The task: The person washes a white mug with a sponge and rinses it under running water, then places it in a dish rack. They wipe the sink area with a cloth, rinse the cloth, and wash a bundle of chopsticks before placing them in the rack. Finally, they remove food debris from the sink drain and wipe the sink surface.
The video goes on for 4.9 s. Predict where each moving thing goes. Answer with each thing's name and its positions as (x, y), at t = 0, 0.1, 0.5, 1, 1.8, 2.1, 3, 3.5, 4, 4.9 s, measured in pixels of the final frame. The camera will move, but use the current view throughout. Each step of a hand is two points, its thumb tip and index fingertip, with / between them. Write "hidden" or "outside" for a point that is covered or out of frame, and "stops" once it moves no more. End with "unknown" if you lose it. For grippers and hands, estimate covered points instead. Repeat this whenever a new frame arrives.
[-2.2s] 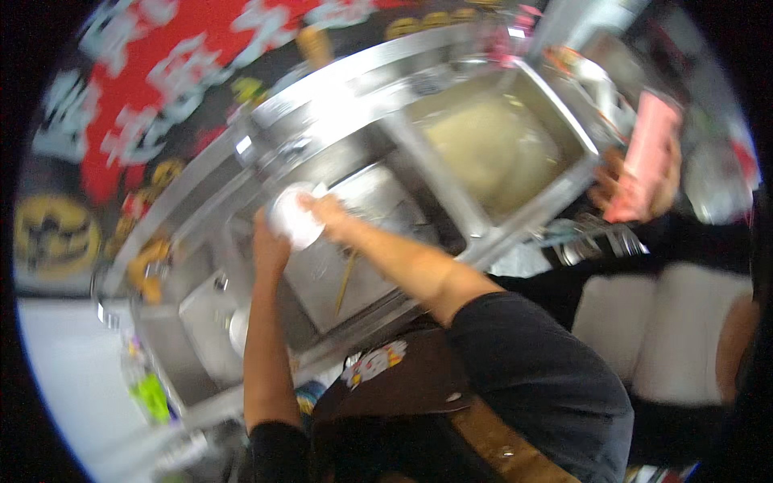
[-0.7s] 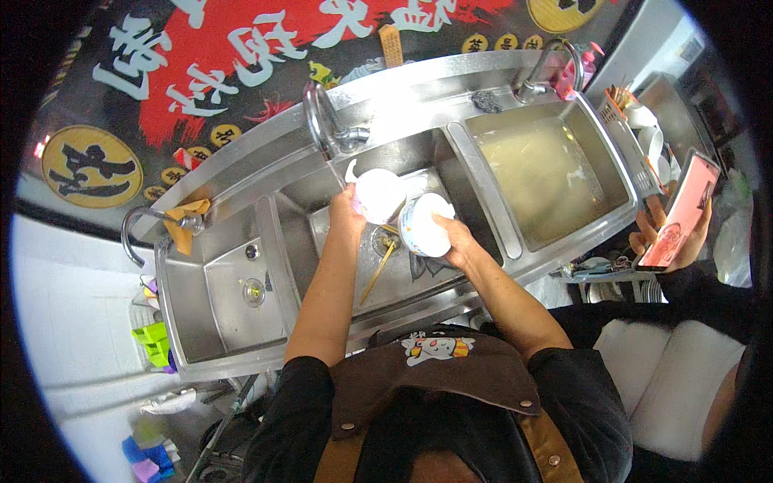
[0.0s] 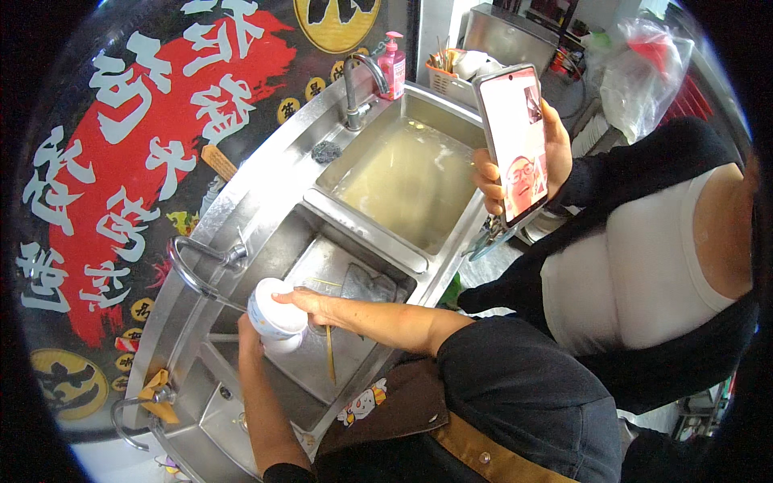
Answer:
light blue cartoon bowl with two handles: (278, 308) (272, 308) (289, 298) (284, 302) (249, 263) (242, 261) (259, 246) (274, 247) (283, 258) (282, 313)
purple and white mug: (283, 337) (281, 334) (258, 321) (245, 333) (266, 335) (256, 330) (266, 325) (253, 314) (271, 321) (274, 339)
left hand: (258, 306)/(264, 304) (256, 309)/(263, 305) (246, 311)/(257, 302) (253, 314)/(244, 301) (271, 312)/(259, 299) (254, 303)/(261, 302) (264, 300)/(274, 298) (239, 313)/(253, 299) (266, 316)/(269, 313) (266, 323)/(269, 323)
right hand: (272, 297)/(269, 302) (268, 295)/(270, 299) (283, 283)/(274, 290) (276, 294)/(274, 302) (255, 258)/(263, 273) (251, 261)/(255, 273) (267, 255)/(267, 265) (278, 258)/(272, 267) (290, 274)/(285, 283) (280, 295)/(270, 287)

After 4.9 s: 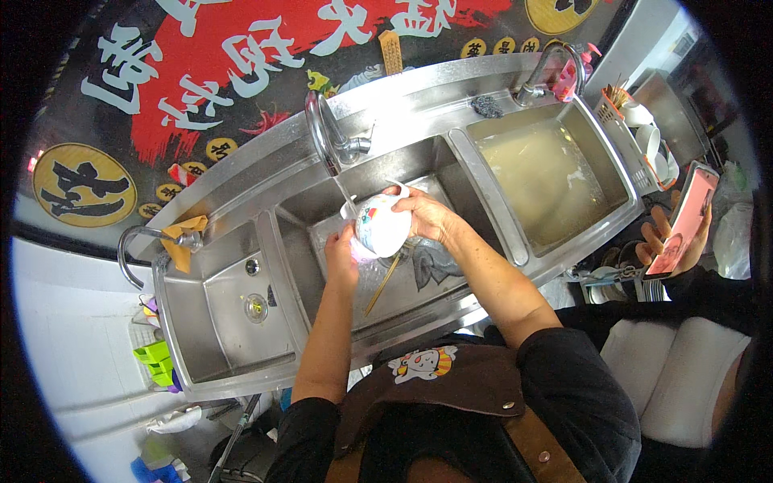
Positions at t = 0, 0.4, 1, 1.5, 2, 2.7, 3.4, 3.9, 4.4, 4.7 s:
light blue cartoon bowl with two handles: (383, 225) (378, 233) (343, 223) (395, 232) (420, 266) (421, 263) (402, 251) (416, 267) (439, 226) (433, 263)
purple and white mug: (361, 245) (352, 237) (334, 253) (338, 220) (364, 216) (372, 219) (361, 192) (370, 213) (373, 214) (356, 210)
left hand: (352, 224)/(352, 225) (351, 228)/(347, 231) (311, 237)/(321, 234) (307, 215)/(327, 206) (331, 211)/(351, 197) (367, 193)/(371, 194) (382, 209)/(346, 194) (354, 195)/(365, 197) (373, 215)/(364, 203) (352, 226)/(354, 212)
right hand: (393, 206)/(386, 194) (377, 198)/(371, 201) (311, 188)/(329, 184) (387, 196)/(392, 186) (390, 213)/(385, 215) (368, 236)/(376, 240) (382, 181)/(372, 199) (382, 211)/(384, 224) (380, 245)/(389, 238) (380, 219)/(406, 209)

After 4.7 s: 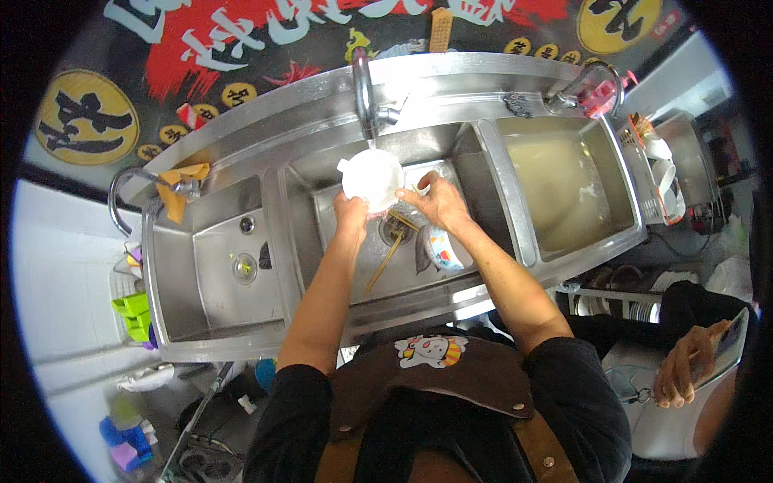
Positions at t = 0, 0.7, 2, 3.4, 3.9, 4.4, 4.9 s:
light blue cartoon bowl with two handles: (444, 249) (430, 250) (405, 248) (440, 251) (413, 252) (386, 248) (404, 221)
purple and white mug: (372, 181) (381, 204) (385, 181) (382, 220) (368, 179) (363, 168) (353, 181)
left hand: (366, 197)/(369, 183) (367, 186)/(346, 182) (374, 195)/(357, 160) (386, 209)/(386, 198) (382, 199)/(384, 188) (350, 188)/(336, 155) (336, 190)/(334, 158)
right hand: (399, 195)/(425, 189) (403, 213)/(407, 201) (385, 191)/(387, 199) (384, 222)/(393, 218) (391, 190)/(389, 201) (360, 186)/(357, 199) (393, 165)/(392, 165)

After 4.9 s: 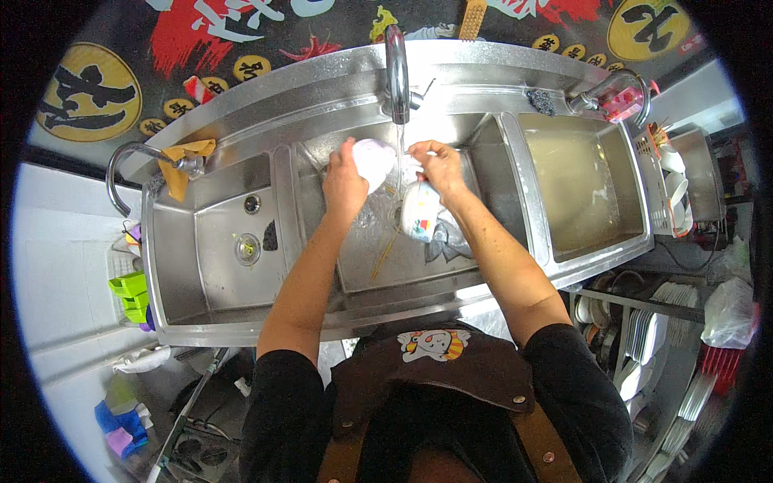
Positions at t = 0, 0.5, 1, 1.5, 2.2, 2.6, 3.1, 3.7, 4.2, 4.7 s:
light blue cartoon bowl with two handles: (420, 211) (438, 220) (453, 201) (430, 204) (451, 204) (417, 192) (422, 157) (402, 200) (384, 206) (354, 206)
purple and white mug: (370, 165) (395, 171) (397, 210) (412, 211) (408, 205) (382, 197) (393, 159) (380, 201) (358, 216) (317, 221)
left hand: (351, 174)/(351, 141) (370, 187)/(384, 152) (377, 199)/(384, 194) (396, 197)/(394, 183) (428, 202)/(445, 204) (404, 179)/(437, 178) (403, 163)/(426, 160) (387, 216)/(402, 207) (360, 214)/(389, 205) (336, 204)/(377, 187)
right hand: (413, 153)/(411, 153) (454, 165)/(449, 173) (488, 168)/(481, 173) (453, 180)/(453, 184) (440, 173)/(435, 172) (398, 158)/(395, 158) (408, 122)/(405, 129) (388, 163)/(388, 175) (418, 77)/(421, 81) (426, 167)/(427, 168)

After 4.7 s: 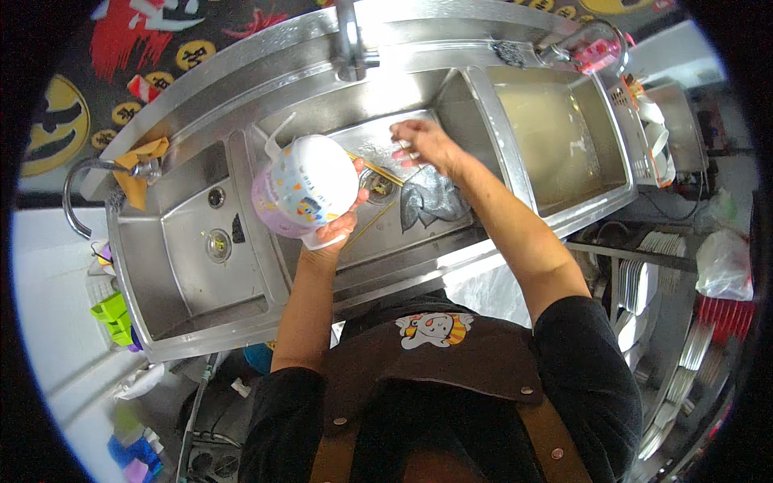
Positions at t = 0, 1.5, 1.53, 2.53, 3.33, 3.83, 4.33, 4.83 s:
light blue cartoon bowl with two handles: (315, 180) (624, 169) (625, 168) (620, 144) (577, 146) (580, 153) (555, 162) (546, 166)
purple and white mug: (278, 203) (580, 139) (584, 139) (613, 138) (569, 143) (571, 151) (543, 165) (537, 166)
white enamel mug with dark rim: hidden (661, 163) (661, 163) (661, 163) (654, 159) (684, 145) (666, 114) (681, 149)
left hand: (296, 181)/(338, 155) (582, 152)/(578, 143) (586, 152)/(582, 142) (621, 145)/(613, 146) (580, 156)/(569, 149) (582, 163)/(571, 158) (555, 177)/(543, 167) (549, 180)/(537, 171)
right hand: (391, 128)/(393, 130) (641, 168)/(619, 161) (643, 167)/(621, 159) (657, 147)/(648, 143) (665, 162)/(664, 161) (695, 147)/(694, 148) (675, 112)/(676, 108) (690, 152)/(688, 151)

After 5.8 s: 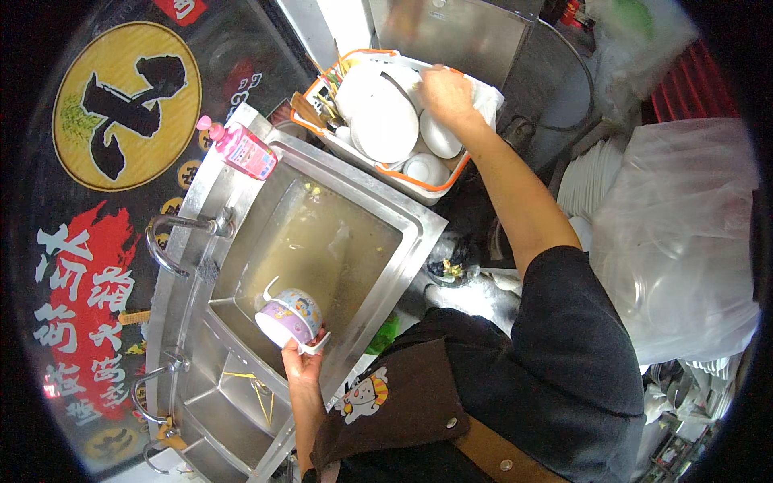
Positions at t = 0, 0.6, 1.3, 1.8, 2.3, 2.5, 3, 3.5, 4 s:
plain white bowl: (385, 128) (385, 128) (385, 128) (385, 128) (382, 123) (386, 123) (429, 131) (417, 154) (419, 156)
right hand: (422, 101)/(425, 96) (408, 162)/(388, 151) (375, 160)/(376, 159) (315, 252)/(314, 246) (359, 140)/(383, 123) (359, 137)/(371, 125) (437, 104)/(434, 103) (427, 124)/(428, 129) (418, 126)/(433, 139)

